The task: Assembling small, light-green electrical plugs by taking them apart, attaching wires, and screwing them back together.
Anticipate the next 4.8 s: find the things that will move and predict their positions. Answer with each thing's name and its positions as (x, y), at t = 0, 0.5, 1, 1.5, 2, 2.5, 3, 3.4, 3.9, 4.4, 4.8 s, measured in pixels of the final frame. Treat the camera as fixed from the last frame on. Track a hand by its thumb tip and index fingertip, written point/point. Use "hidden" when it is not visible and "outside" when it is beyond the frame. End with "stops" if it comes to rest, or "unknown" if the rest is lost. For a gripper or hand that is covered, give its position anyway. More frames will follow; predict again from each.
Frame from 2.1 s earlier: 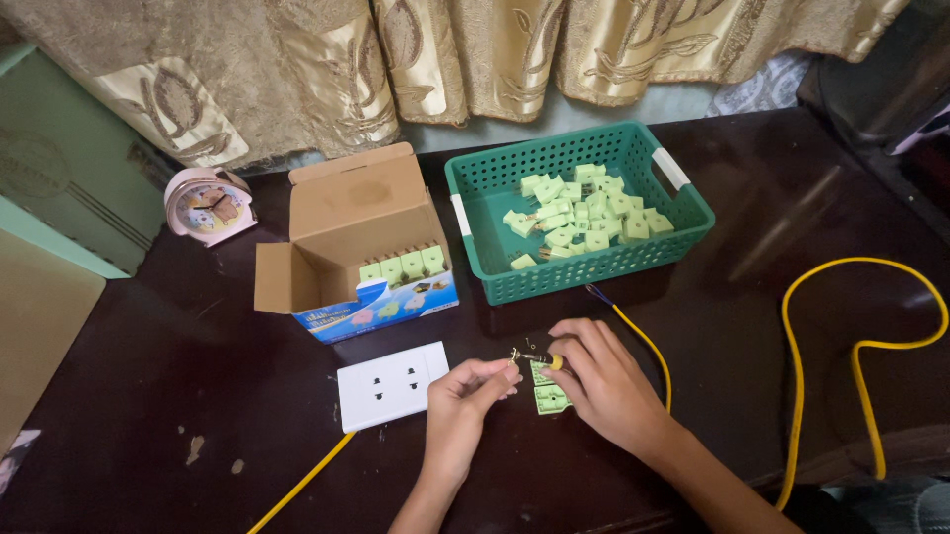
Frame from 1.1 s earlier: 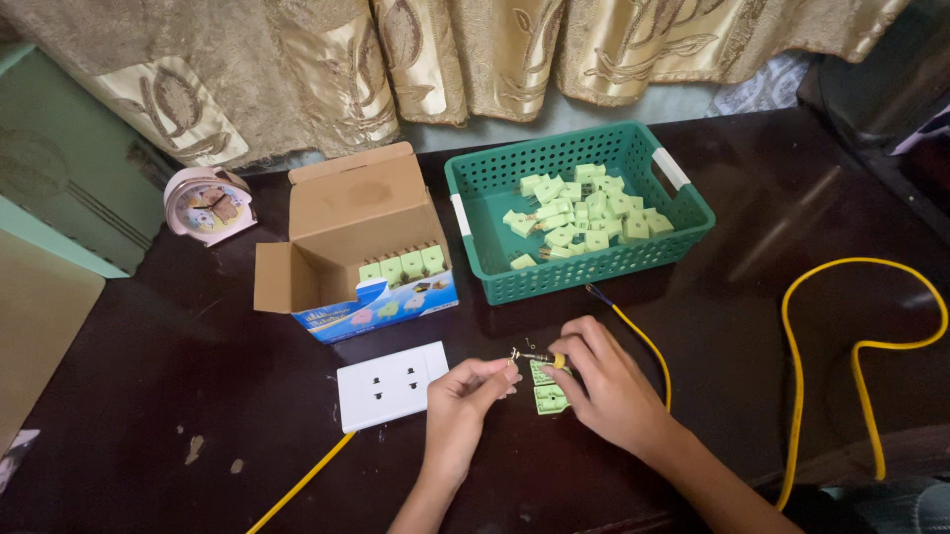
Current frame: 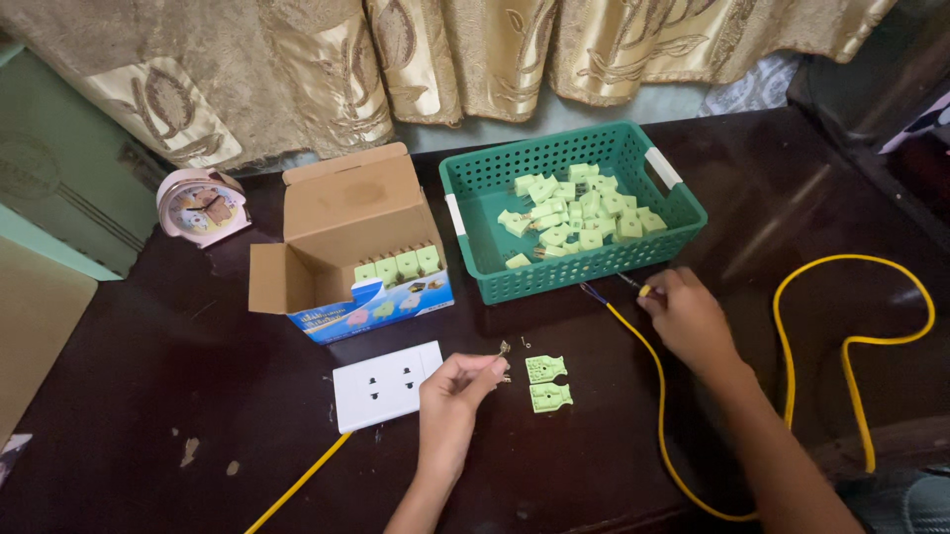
brass plug pin: (502, 352) (508, 353) (520, 372) (509, 359) (511, 360) (511, 364) (511, 378) (510, 384) (507, 390) (506, 394) (524, 376)
brass plug pin: (505, 380) (505, 380) (505, 380) (505, 380) (505, 380) (505, 380) (505, 380) (500, 384) (510, 375) (509, 373) (524, 367)
left hand: (501, 366)/(498, 366) (505, 368)/(504, 367) (511, 375)/(506, 373) (500, 367)/(497, 372) (503, 369)/(500, 373) (493, 377)/(487, 370) (488, 387)/(489, 386) (484, 384)/(492, 387) (496, 372)/(498, 377) (488, 368)/(499, 371) (502, 373)/(515, 369)
right hand: (643, 299)/(651, 291) (603, 315)/(626, 298) (594, 315)/(600, 320) (546, 358)/(561, 375) (549, 355)/(561, 371) (552, 358)/(566, 373) (550, 370)/(567, 380) (550, 373)/(566, 384) (545, 382)/(561, 392) (545, 385)/(565, 395) (564, 368)/(580, 377)

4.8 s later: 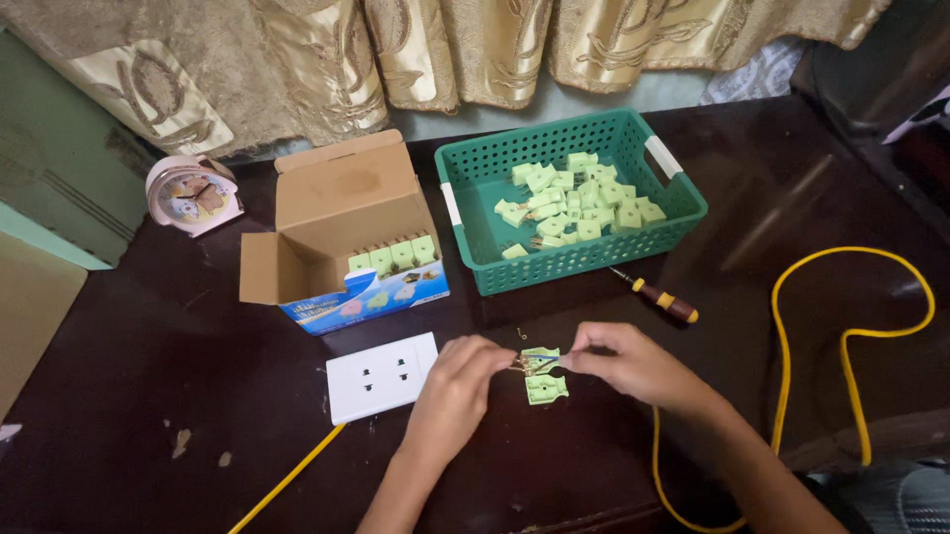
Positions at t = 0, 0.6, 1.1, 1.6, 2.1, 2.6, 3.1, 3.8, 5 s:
left hand: (499, 365)/(512, 361) (504, 352)/(515, 361) (511, 354)/(518, 362) (510, 362)/(513, 374) (496, 369)/(526, 354) (512, 375)/(528, 360) (500, 371)/(526, 359) (499, 376)/(522, 359) (513, 382)/(530, 364)
right hand: (561, 360)/(578, 369) (569, 357)/(572, 364) (572, 355)/(577, 363) (571, 356)/(576, 366) (564, 358)/(582, 368) (563, 361)/(577, 368) (554, 369)/(563, 364) (555, 371)/(552, 358) (566, 356)/(559, 363)

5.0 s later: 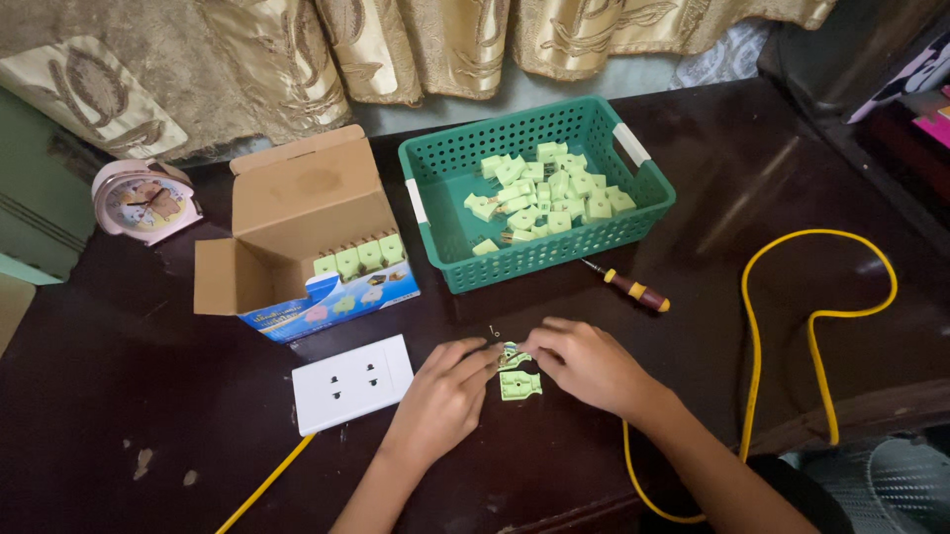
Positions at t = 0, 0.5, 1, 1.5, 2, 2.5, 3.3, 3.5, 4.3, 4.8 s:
light-green plug cover half: (520, 386) (520, 386) (520, 386) (520, 386) (520, 386) (523, 391) (512, 376) (501, 351) (512, 353) (518, 350)
left hand: (485, 380)/(501, 360) (477, 383)/(500, 355) (462, 367)/(491, 349) (471, 365)/(488, 352) (480, 367)/(491, 351) (521, 413)/(513, 399) (508, 402)/(506, 360) (494, 369)/(496, 329) (507, 370)/(500, 357) (497, 368)/(511, 338)

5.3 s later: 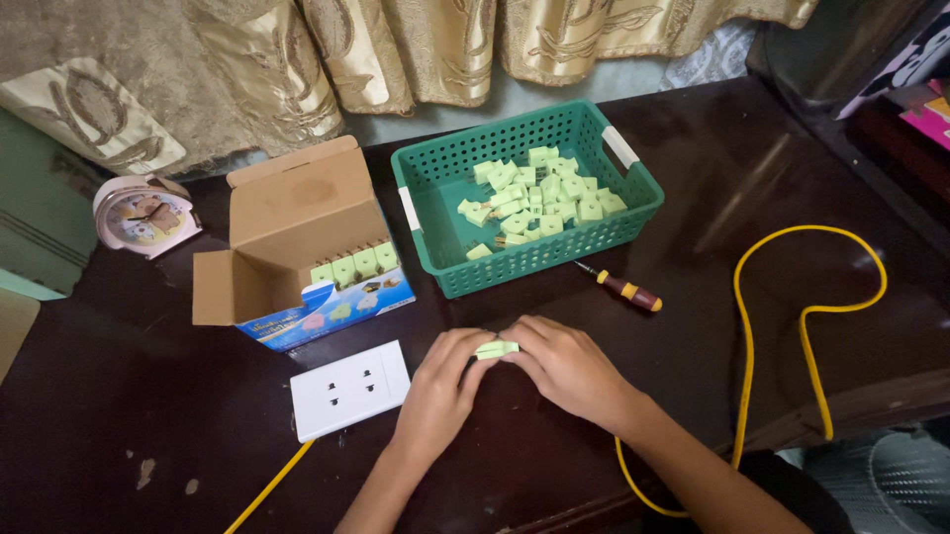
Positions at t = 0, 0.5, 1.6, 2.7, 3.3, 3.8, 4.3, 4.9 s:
light-green plug base half: (494, 355) (485, 359) (523, 304) (488, 324) (492, 324) (496, 319) (480, 325) (456, 342)
light-green plug cover half: (494, 347) (485, 353) (523, 298) (488, 318) (491, 320) (497, 316) (485, 322) (461, 339)
left hand: (496, 360)/(496, 338) (473, 359)/(483, 348) (495, 335)/(487, 340) (506, 327)/(482, 291) (493, 331)/(474, 282) (476, 330)/(464, 283) (497, 370)/(476, 325) (462, 356)/(460, 340)
right hand: (506, 353)/(507, 347) (499, 364)/(493, 349) (537, 316)/(531, 315) (507, 337)/(489, 336) (505, 336)/(494, 351) (512, 330)/(497, 339) (490, 354)/(476, 319) (502, 342)/(482, 325)

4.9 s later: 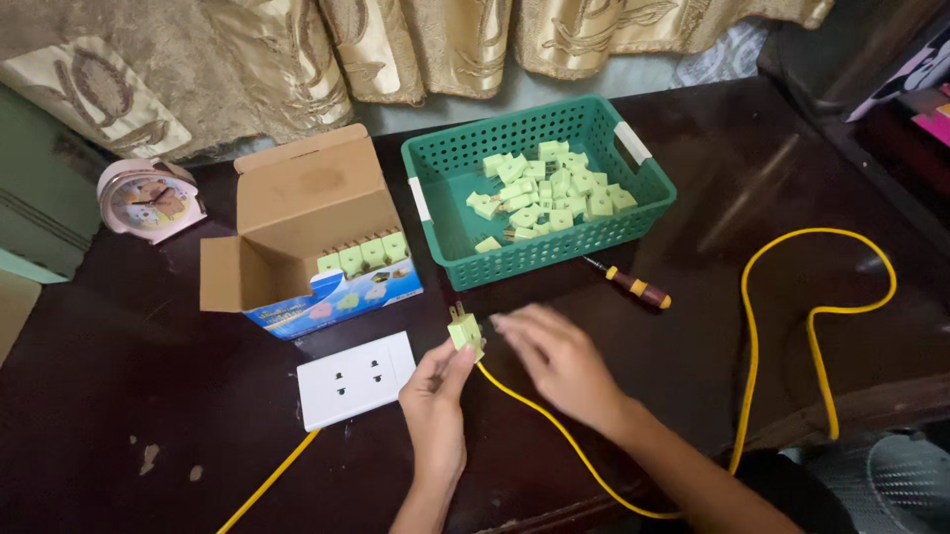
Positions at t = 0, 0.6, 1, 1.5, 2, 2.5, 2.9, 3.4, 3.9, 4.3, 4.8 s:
maroon and yellow screwdriver: (631, 283) (631, 283) (631, 283) (631, 283) (617, 273) (532, 322) (527, 352) (525, 353) (518, 345) (524, 353) (528, 361)
small metal screw: hidden (493, 329) (483, 340) (478, 342) (478, 343) (470, 342) hidden hidden hidden hidden hidden
right hand: (512, 338)/(492, 320) (497, 331)/(503, 329) (491, 336)/(493, 338) (490, 352)/(482, 344) (606, 275)/(619, 250) (536, 328)/(530, 326) (509, 363)/(523, 360) (507, 367)/(516, 358) (514, 353)/(507, 342) (508, 364)/(522, 362) (506, 381)/(529, 351)

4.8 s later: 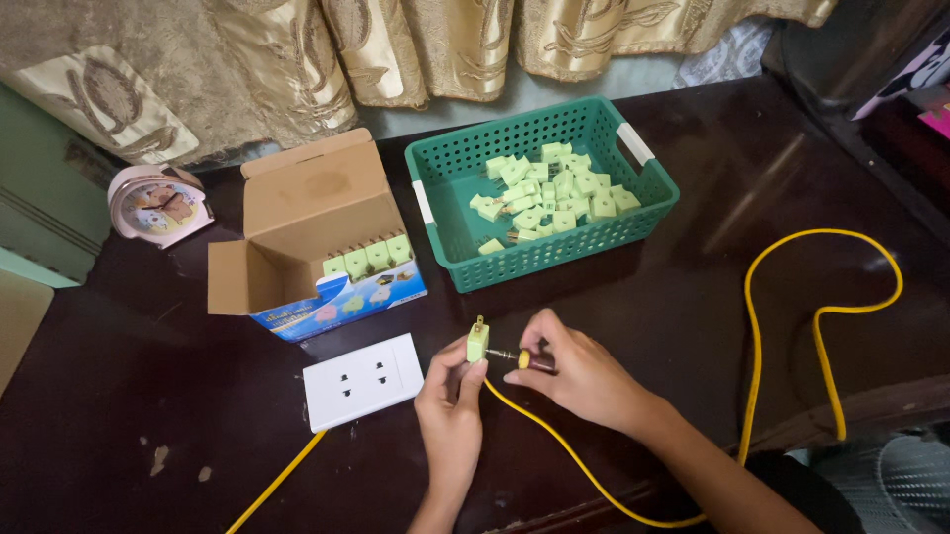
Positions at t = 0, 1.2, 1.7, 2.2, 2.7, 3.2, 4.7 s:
maroon and yellow screwdriver: (531, 360) (514, 350) (529, 353) (535, 361) (512, 357) (530, 361) (554, 389)
right hand: (510, 381)/(532, 351) (518, 349)/(519, 354) (512, 364)/(533, 357) (508, 386)/(525, 343) (514, 356)/(533, 377) (510, 374)/(535, 368) (507, 365)/(530, 387)

